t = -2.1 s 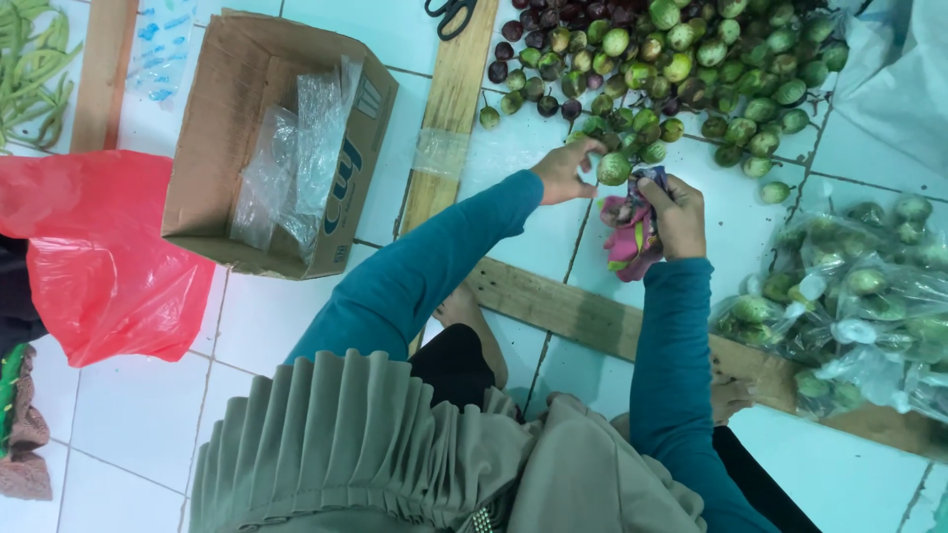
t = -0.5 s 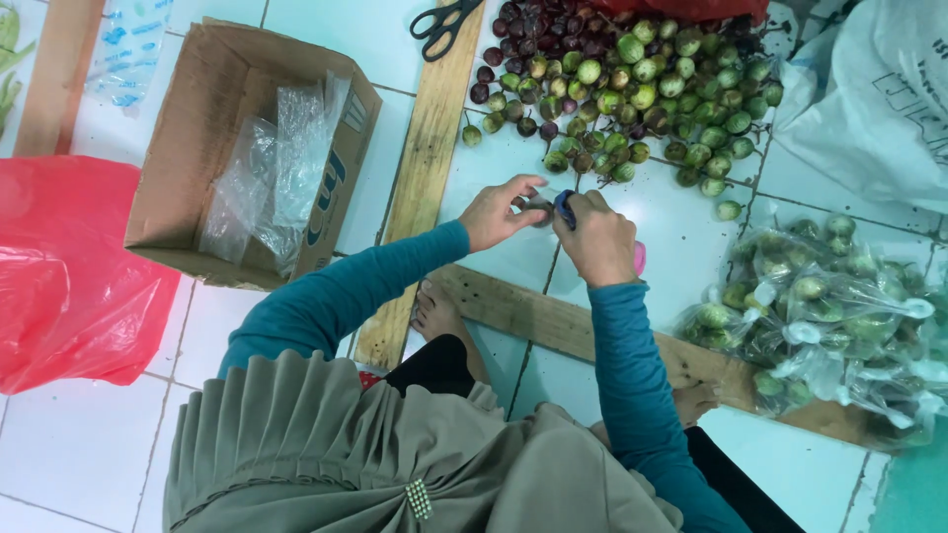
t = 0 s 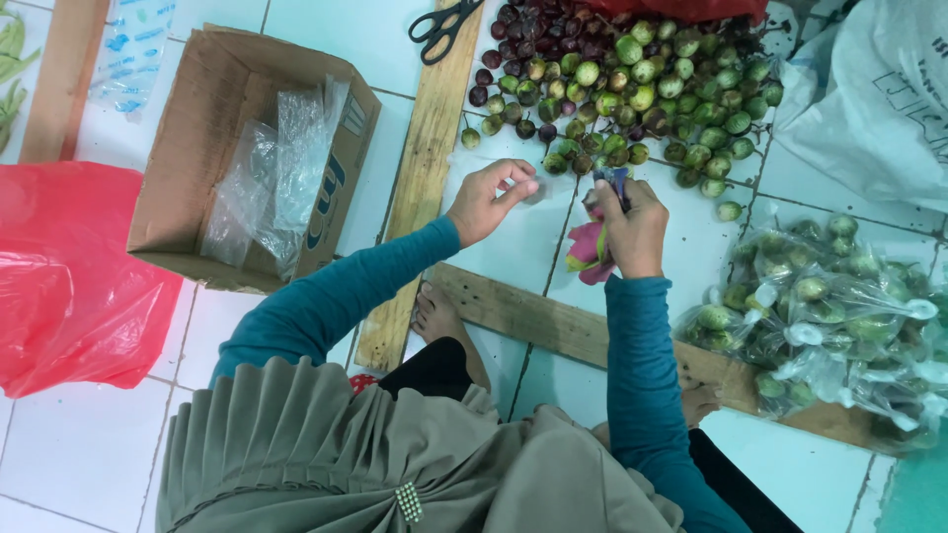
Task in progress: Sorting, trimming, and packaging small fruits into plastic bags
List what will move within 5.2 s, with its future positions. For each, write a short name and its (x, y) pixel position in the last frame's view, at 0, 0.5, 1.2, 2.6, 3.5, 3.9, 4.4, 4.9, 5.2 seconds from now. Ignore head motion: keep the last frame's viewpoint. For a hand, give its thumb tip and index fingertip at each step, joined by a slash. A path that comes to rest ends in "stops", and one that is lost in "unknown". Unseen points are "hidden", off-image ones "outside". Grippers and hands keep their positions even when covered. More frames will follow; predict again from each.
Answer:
pink patterned cloth: (592, 244) (625, 265) (679, 269) (564, 246) (596, 236) (572, 262) (553, 250) (566, 246) (565, 247)
small clear plastic bag: (530, 190) (536, 192) (566, 147) stops
small round green fruit: (533, 191) (508, 213) hidden hidden hidden hidden hidden hidden hidden
small round pale green fruit: (729, 210) (729, 210) hidden hidden (569, 194) (571, 221) (553, 205) (561, 195) (550, 192)
left hand: (534, 186)/(527, 186) (512, 177)/(513, 187) (579, 211)/(590, 205) (584, 194)/(584, 191) (579, 213)/(571, 177) (578, 239)/(590, 188) (553, 218)/(566, 156) (566, 203)/(561, 162) (557, 185)/(554, 183)
right hand: (604, 187)/(611, 198) (634, 206)/(635, 226) (727, 217)/(750, 214) (596, 199)/(594, 182) (645, 202)/(625, 205) (588, 191)/(580, 198) (565, 188)/(564, 187) (592, 189)/(585, 184) (573, 196)/(572, 185)

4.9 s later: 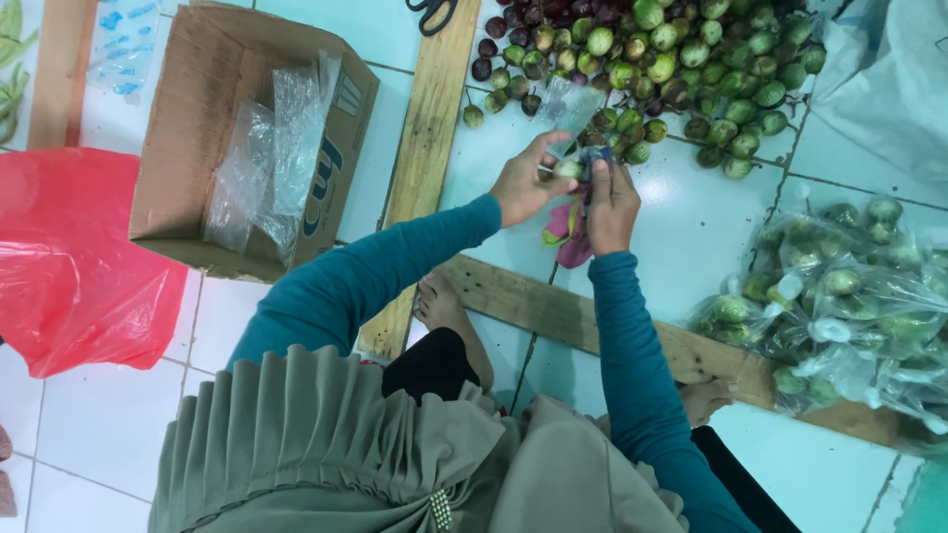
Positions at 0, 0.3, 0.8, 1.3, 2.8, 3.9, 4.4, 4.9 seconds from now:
pink patterned cloth: (572, 227) (570, 227) (591, 219) (616, 221) (615, 253) (540, 159) (607, 228) (697, 236)
small clear plastic bag: (566, 114) (566, 114) (566, 114) (571, 147) (523, 181) (492, 194) (514, 180) (518, 142)
small round pale green fruit: (569, 170) (558, 167) (598, 160) (632, 157) (567, 185) (528, 173) (499, 201) (505, 182)
left hand: (572, 180)/(568, 135) (564, 160)/(562, 157) (565, 161)/(548, 140) (538, 193)/(537, 187) (545, 187)/(532, 190) (515, 166)/(498, 164) (509, 159)/(492, 163) (492, 112)/(486, 99)
right hand: (600, 165)/(593, 159) (579, 173)/(579, 160) (612, 174)/(618, 180) (647, 173)/(649, 179) (583, 194)/(598, 191) (541, 180)/(538, 156) (618, 184)/(626, 163) (740, 180)/(762, 175)

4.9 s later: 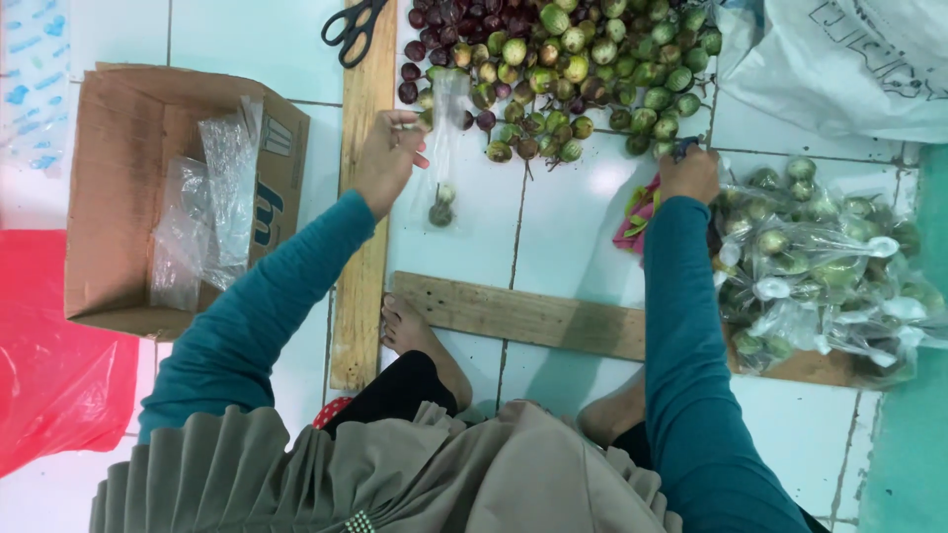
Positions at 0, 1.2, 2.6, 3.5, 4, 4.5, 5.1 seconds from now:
pink patterned cloth: (640, 216) (397, 251) (397, 279) (416, 235) (386, 260) (436, 242) (466, 200)
small clear plastic bag: (443, 155) (409, 126) (409, 126) (409, 126) (409, 126) (409, 126) (443, 160)
small round pale green fruit: (665, 150) (479, 178) (480, 185) (480, 182) (493, 187) (475, 177) (508, 157)
left hand: (418, 131)/(412, 119) (471, 165)/(475, 149) (500, 197)/(472, 128) (492, 202)/(480, 124) (505, 204)/(496, 128) (484, 188)/(470, 133) (440, 80)/(460, 39)
right hand: (667, 158)/(687, 150) (522, 177)/(517, 164) (508, 176)/(501, 173) (567, 152)/(545, 157) (515, 161)/(505, 161) (498, 177)/(499, 182) (527, 168)/(530, 165)

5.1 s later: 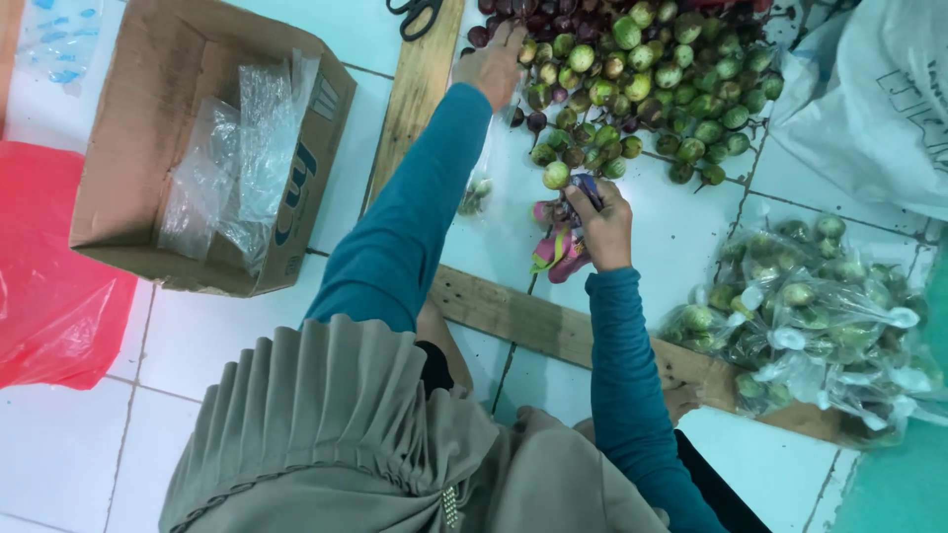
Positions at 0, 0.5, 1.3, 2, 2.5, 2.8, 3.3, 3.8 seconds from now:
pink patterned cloth: (561, 237) (588, 233) (517, 241) (587, 255) (635, 351) stops
small clear plastic bag: (487, 163) (502, 173) (459, 247) (451, 275) (454, 271) (470, 254) (566, 299) (783, 283)
small round pale green fruit: (557, 175) (579, 154) hidden hidden hidden hidden hidden hidden
left hand: (493, 78)/(522, 40) (531, 158)/(530, 155) (488, 196)/(482, 195) (484, 218)/(480, 214) (476, 203)/(472, 199) (477, 203)/(473, 205) (636, 188)/(621, 184) (712, 287)/(752, 145)
right hand: (572, 189)/(574, 185) (598, 173)/(597, 171) (499, 181)/(493, 163) (603, 237)/(622, 222) (518, 210)/(528, 177) (515, 230)/(537, 180) (551, 208)/(579, 186) (682, 206)/(691, 196)

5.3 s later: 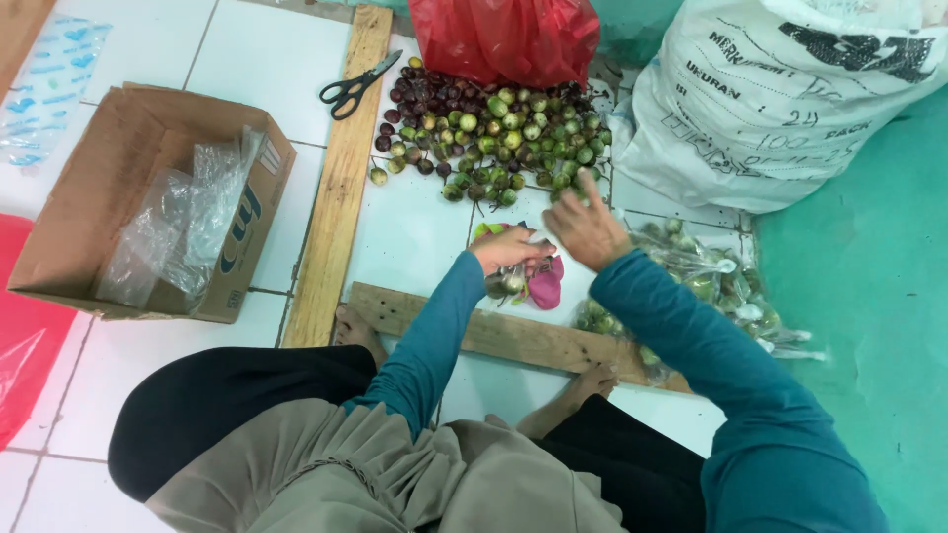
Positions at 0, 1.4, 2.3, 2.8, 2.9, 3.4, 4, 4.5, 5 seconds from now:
small clear plastic bag: (511, 275) (538, 256) (545, 234) (542, 238) (542, 238) (557, 244) (629, 265) (626, 272) (618, 270)
left hand: (552, 251)/(545, 258) (564, 224)/(558, 196) (557, 225)/(551, 218) (536, 214)/(540, 211) (540, 217)/(541, 215) (549, 219)/(552, 214) (623, 278)/(636, 241) (592, 315)/(601, 282) (586, 311)/(597, 283)
right hand: (558, 220)/(552, 215) (561, 210)/(564, 216) (561, 211)/(562, 204) (552, 228)/(541, 189) (550, 226)/(542, 190) (554, 216)/(558, 212) (639, 242)/(631, 236) (636, 283)/(629, 286) (625, 269)/(621, 274)

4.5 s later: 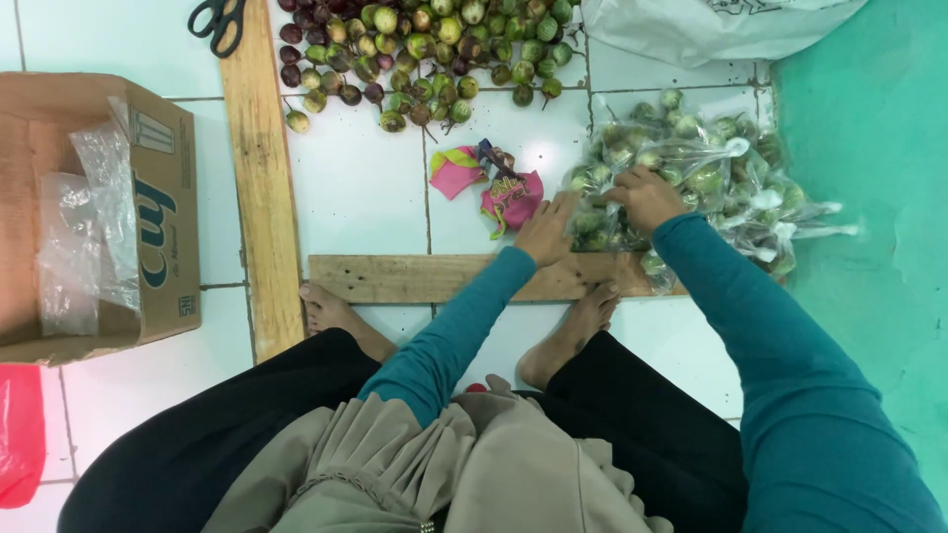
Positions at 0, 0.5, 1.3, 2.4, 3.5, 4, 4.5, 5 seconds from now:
pink patterned cloth: (492, 184) (492, 184) (469, 187) (416, 179) stops
bunch of clear plastic bags: (107, 207) (107, 207) (107, 207) (107, 207) (107, 207) (126, 241) (96, 174) (392, 193)
open cardboard box: (77, 212) (77, 212) (77, 212) (77, 212) (216, 222) (234, 215) stops
left hand: (571, 239)/(577, 197) (565, 234)/(573, 198) (380, 166)/(382, 156) (203, 219)/(173, 212) (160, 258)/(74, 257) (122, 273)/(120, 268) (143, 242)/(133, 221) (371, 207)/(352, 164)
right hand: (617, 193)/(609, 197) (602, 179)/(598, 184) (480, 166)/(502, 163) (224, 175)/(207, 166) (203, 187)/(160, 174) (165, 173)/(160, 170) (216, 121)/(198, 125) (483, 150)/(470, 140)

